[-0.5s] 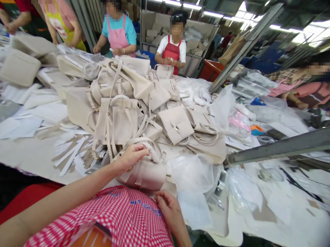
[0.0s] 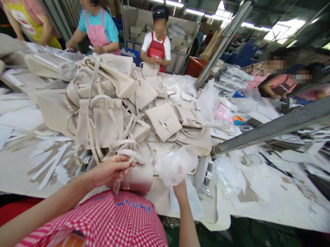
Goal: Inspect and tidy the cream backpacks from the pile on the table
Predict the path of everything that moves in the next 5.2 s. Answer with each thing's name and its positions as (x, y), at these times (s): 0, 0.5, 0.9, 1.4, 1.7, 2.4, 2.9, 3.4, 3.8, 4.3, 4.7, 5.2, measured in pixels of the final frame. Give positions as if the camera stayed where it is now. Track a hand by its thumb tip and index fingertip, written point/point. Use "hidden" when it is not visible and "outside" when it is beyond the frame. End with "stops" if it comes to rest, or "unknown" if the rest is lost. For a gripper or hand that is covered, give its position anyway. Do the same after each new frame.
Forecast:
cream backpack with clasp tab: (133, 175) (136, 173) (136, 172) (133, 177) (128, 180) (105, 184) (112, 181) (115, 179) (110, 179) (116, 180) (116, 180) (115, 185)
white tissue wrapping sheet: (187, 200) (187, 200) (180, 193) (179, 201) (168, 202) (70, 215) (53, 209) (71, 199) (47, 204) (30, 206) (31, 205) (14, 212)
left hand: (133, 163)/(134, 166) (134, 162)/(134, 165) (135, 160)/(135, 163) (133, 164)/(133, 165) (131, 160)/(133, 163) (133, 150)/(129, 149) (138, 151)/(133, 153) (136, 151)/(136, 151) (121, 153)/(123, 157) (121, 177)/(124, 172) (120, 181)/(120, 174) (109, 174)/(116, 175)

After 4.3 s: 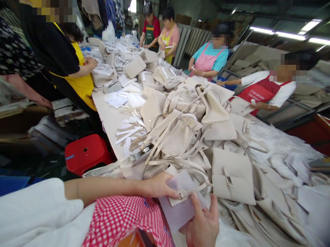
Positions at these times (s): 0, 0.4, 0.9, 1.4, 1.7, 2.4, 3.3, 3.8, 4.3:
cream backpack with clasp tab: (174, 196) (175, 196) (176, 203) (176, 199) (176, 198) (173, 195) (177, 196) (173, 199) (171, 197)
white tissue wrapping sheet: (181, 201) (182, 200) (182, 203) (198, 219) (214, 226) (245, 240) (198, 196) (185, 193) (179, 191)
left hand: (182, 200)/(181, 194) (180, 203)/(178, 193) (178, 190)/(177, 192) (187, 204)/(182, 200) (184, 207)/(182, 199) (189, 215)/(191, 210) (195, 205)/(189, 198) (188, 197)/(186, 197) (190, 192)/(190, 191)
right hand: (195, 192)/(212, 195) (199, 196)/(216, 199) (197, 191)/(217, 191) (200, 190)/(215, 189) (222, 210)/(217, 200) (188, 224)/(191, 227) (171, 225)/(177, 212) (195, 195)/(193, 199) (193, 193)/(193, 196)

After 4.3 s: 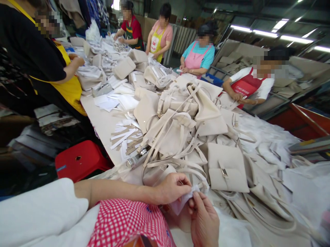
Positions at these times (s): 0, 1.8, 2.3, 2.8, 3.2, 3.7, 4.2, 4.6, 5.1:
cream backpack with clasp tab: (173, 199) (191, 204) (190, 197) (179, 194) (177, 195) (180, 197) (178, 200) stops
white tissue wrapping sheet: (185, 200) (185, 201) (190, 194) (187, 193) (190, 189) (190, 193) (181, 197) stops
left hand: (191, 191)/(191, 190) (199, 196)/(189, 194) (199, 187)/(192, 186) (197, 189)/(194, 188) (194, 190)/(192, 189) (195, 192)/(199, 190) (193, 188)/(194, 187) (194, 190)/(189, 182) (193, 194)/(186, 184)
right hand: (194, 192)/(194, 194) outside unknown

